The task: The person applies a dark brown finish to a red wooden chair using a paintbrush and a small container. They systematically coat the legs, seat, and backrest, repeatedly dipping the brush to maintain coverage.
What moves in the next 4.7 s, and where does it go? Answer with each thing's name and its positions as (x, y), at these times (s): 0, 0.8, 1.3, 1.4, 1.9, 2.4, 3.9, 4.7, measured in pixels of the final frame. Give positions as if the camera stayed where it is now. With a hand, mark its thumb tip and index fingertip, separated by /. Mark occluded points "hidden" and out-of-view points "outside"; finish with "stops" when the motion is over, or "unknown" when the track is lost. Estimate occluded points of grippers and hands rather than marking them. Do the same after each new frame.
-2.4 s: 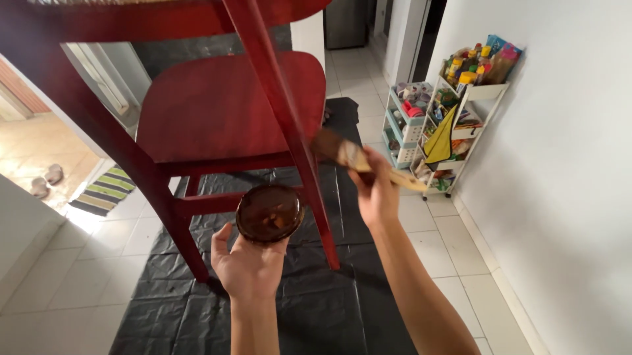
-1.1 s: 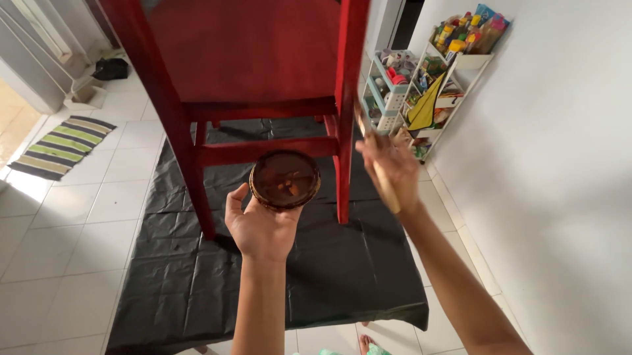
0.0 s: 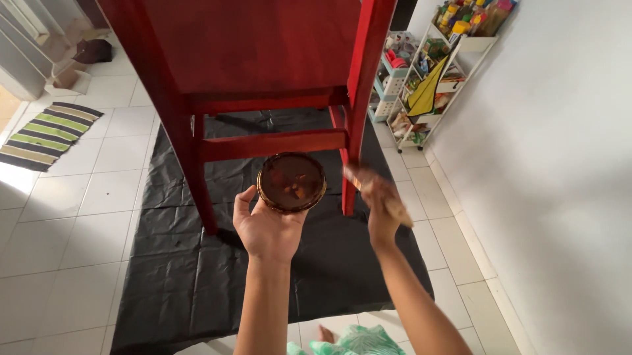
wooden-handled paintbrush: (377, 193) (359, 199) (343, 229) (348, 229) (378, 213) (358, 188) (356, 220) (367, 198)
small round container of brown finish: (291, 182) (310, 203) (305, 218) (308, 219) (310, 204) (288, 194) (293, 209) (294, 206)
left hand: (251, 190)/(274, 170) (274, 191)/(309, 186) (278, 194)/(313, 202) (281, 192)/(316, 201) (282, 189)/(312, 189) (259, 184)/(285, 182) (264, 202)/(289, 200) (265, 201)/(290, 196)
right hand: (375, 185)/(372, 198) (356, 191)/(343, 186) (341, 220)/(333, 215) (347, 219)/(339, 214) (385, 209)/(380, 203) (361, 176)/(359, 175) (355, 212)/(353, 210) (372, 195)/(369, 191)

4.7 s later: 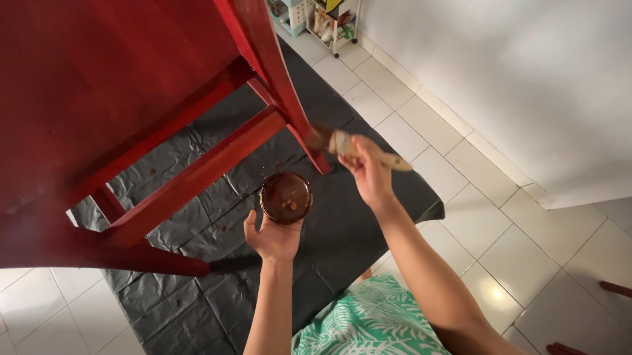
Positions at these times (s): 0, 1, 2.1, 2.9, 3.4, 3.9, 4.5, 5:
wooden-handled paintbrush: (358, 150) (357, 79) (366, 133) (404, 180) (388, 256) (357, 208) (221, 256) (218, 255)
small round container of brown finish: (286, 197) (306, 215) (347, 196) (367, 244) (349, 285) (305, 254) (228, 251) (226, 252)
left hand: (253, 210)/(274, 189) (283, 244)/(287, 212) (331, 230)/(327, 195) (349, 270)/(351, 242) (321, 303)/(331, 274) (276, 270)/(288, 241) (198, 256)/(230, 230) (193, 258)/(224, 236)
right hand: (363, 144)/(356, 141) (367, 73)/(347, 70) (363, 121)/(353, 125) (397, 180)/(385, 186) (381, 258)/(368, 263) (361, 198)/(343, 197) (226, 268)/(224, 248) (209, 249)/(211, 237)

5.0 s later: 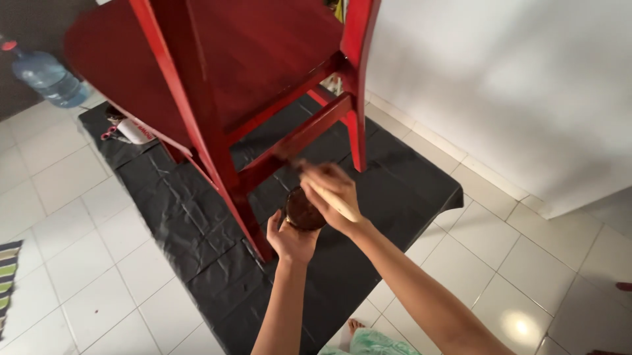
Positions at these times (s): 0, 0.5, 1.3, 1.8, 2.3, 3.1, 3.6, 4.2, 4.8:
wooden-handled paintbrush: (316, 186) (359, 146) (345, 137) (361, 111) (322, 128) (323, 110) (358, 112) (293, 207) (311, 211)
small round container of brown finish: (304, 208) (301, 206) (307, 204) (308, 209) (301, 220) (298, 221) (298, 225) (297, 239) (303, 243)
left hand: (278, 212)/(299, 196) (272, 213)/(291, 196) (278, 211)/(296, 194) (280, 219)/(297, 200) (273, 232)/(289, 211) (270, 232)/(287, 212) (269, 236)/(285, 216) (271, 251)/(287, 229) (276, 255)/(292, 233)
right hand: (309, 182)/(310, 172) (348, 136)/(348, 125) (344, 142)/(326, 129) (348, 119)/(341, 115) (300, 140)/(298, 133) (309, 109)/(309, 113) (350, 108)/(350, 108) (279, 202)/(278, 200) (296, 214)/(291, 208)

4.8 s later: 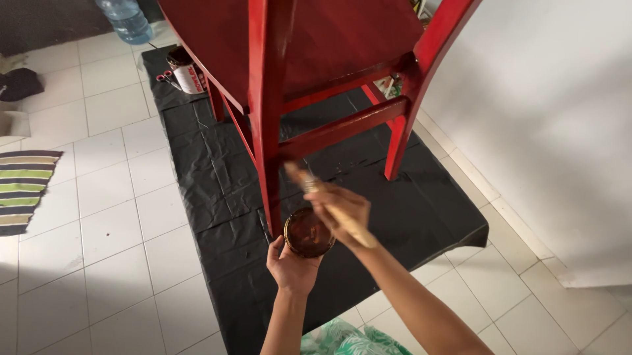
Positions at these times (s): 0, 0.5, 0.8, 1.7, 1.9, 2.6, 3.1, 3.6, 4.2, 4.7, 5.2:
wooden-handled paintbrush: (328, 201) (412, 145) (405, 123) (418, 125) (426, 114) (387, 160) (397, 168) (401, 181) (386, 200) (414, 202) (439, 189)
small round container of brown finish: (308, 233) (314, 231) (320, 229) (324, 225) (318, 223) (325, 226) (332, 214) (334, 209) (350, 219) (353, 209) (356, 204)
left hand: (280, 238)/(299, 221) (285, 236)/(304, 222) (292, 235)/(310, 220) (295, 228)/(316, 213) (289, 228)/(307, 212) (295, 228)/(316, 213) (303, 216)/(323, 201) (305, 210)/(325, 196) (327, 210)/(346, 205) (329, 205)/(349, 195) (333, 202)/(349, 191)
right hand: (312, 200)/(309, 193) (400, 137)/(400, 133) (396, 116)/(397, 112) (407, 105)/(410, 101) (417, 103)/(416, 99) (385, 158)/(382, 152) (390, 163)/(387, 159) (391, 181)/(388, 176) (372, 204)/(366, 201) (418, 196)/(407, 194) (445, 187)/(439, 179)

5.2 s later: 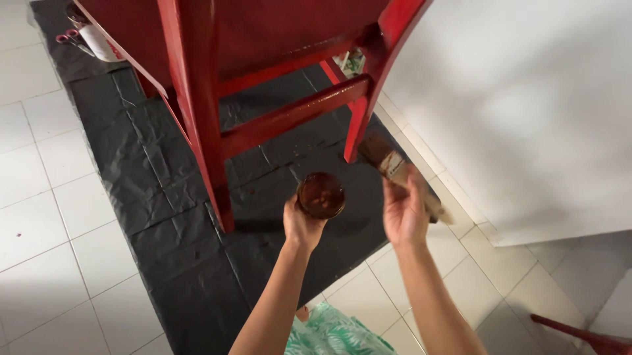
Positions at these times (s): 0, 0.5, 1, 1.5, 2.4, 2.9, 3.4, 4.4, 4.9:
wooden-handled paintbrush: (406, 179) (351, 161) (357, 152) (362, 152) (342, 144) (324, 157) (319, 169) (329, 146) (350, 145)
small round container of brown finish: (321, 195) (304, 210) (307, 206) (309, 203) (301, 214) (299, 223) stops
left hand: (296, 194)/(313, 182) (281, 212)/(298, 197) (285, 209)/(301, 194) (285, 207)/(302, 193) (277, 218)/(294, 202) (275, 229)/(289, 215) (270, 231)/(283, 217) (269, 229)/(283, 215) (273, 229)/(288, 215)
right hand: (412, 178)/(406, 170) (345, 154)/(346, 152) (350, 142)/(350, 140) (359, 152)/(355, 146) (344, 154)/(344, 148) (322, 157)/(326, 155) (319, 174)/(316, 168) (327, 159)/(325, 148) (344, 151)/(342, 145)

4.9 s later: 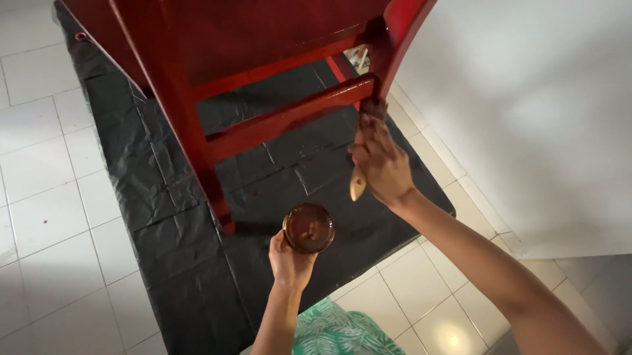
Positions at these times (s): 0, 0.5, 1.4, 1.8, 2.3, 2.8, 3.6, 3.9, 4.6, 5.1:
wooden-handled paintbrush: (364, 151) (371, 162) (299, 200) (283, 203) (285, 213) (288, 202) (268, 228) (289, 194) (320, 223) (386, 173)
small round container of brown finish: (308, 228) (299, 249) (225, 288) (232, 287) (264, 302) (264, 322) (246, 333) (234, 322) (217, 290) (275, 270)
left hand: (282, 232)/(298, 218) (272, 255)/(288, 238) (192, 299)/(212, 277) (202, 306)/(216, 281) (240, 330)/(245, 304) outside/(246, 327) outside/(226, 335) (208, 353)/(212, 324) (184, 304)/(202, 280) (247, 274)/(266, 256)
right hand: (358, 157)/(356, 150) (362, 170)/(361, 170) (296, 193)/(292, 192) (279, 194)/(276, 192) (279, 206)/(273, 209) (290, 195)/(283, 194) (262, 229)/(261, 227) (289, 189)/(278, 188) (314, 218)/(310, 209) (386, 179)/(380, 166)

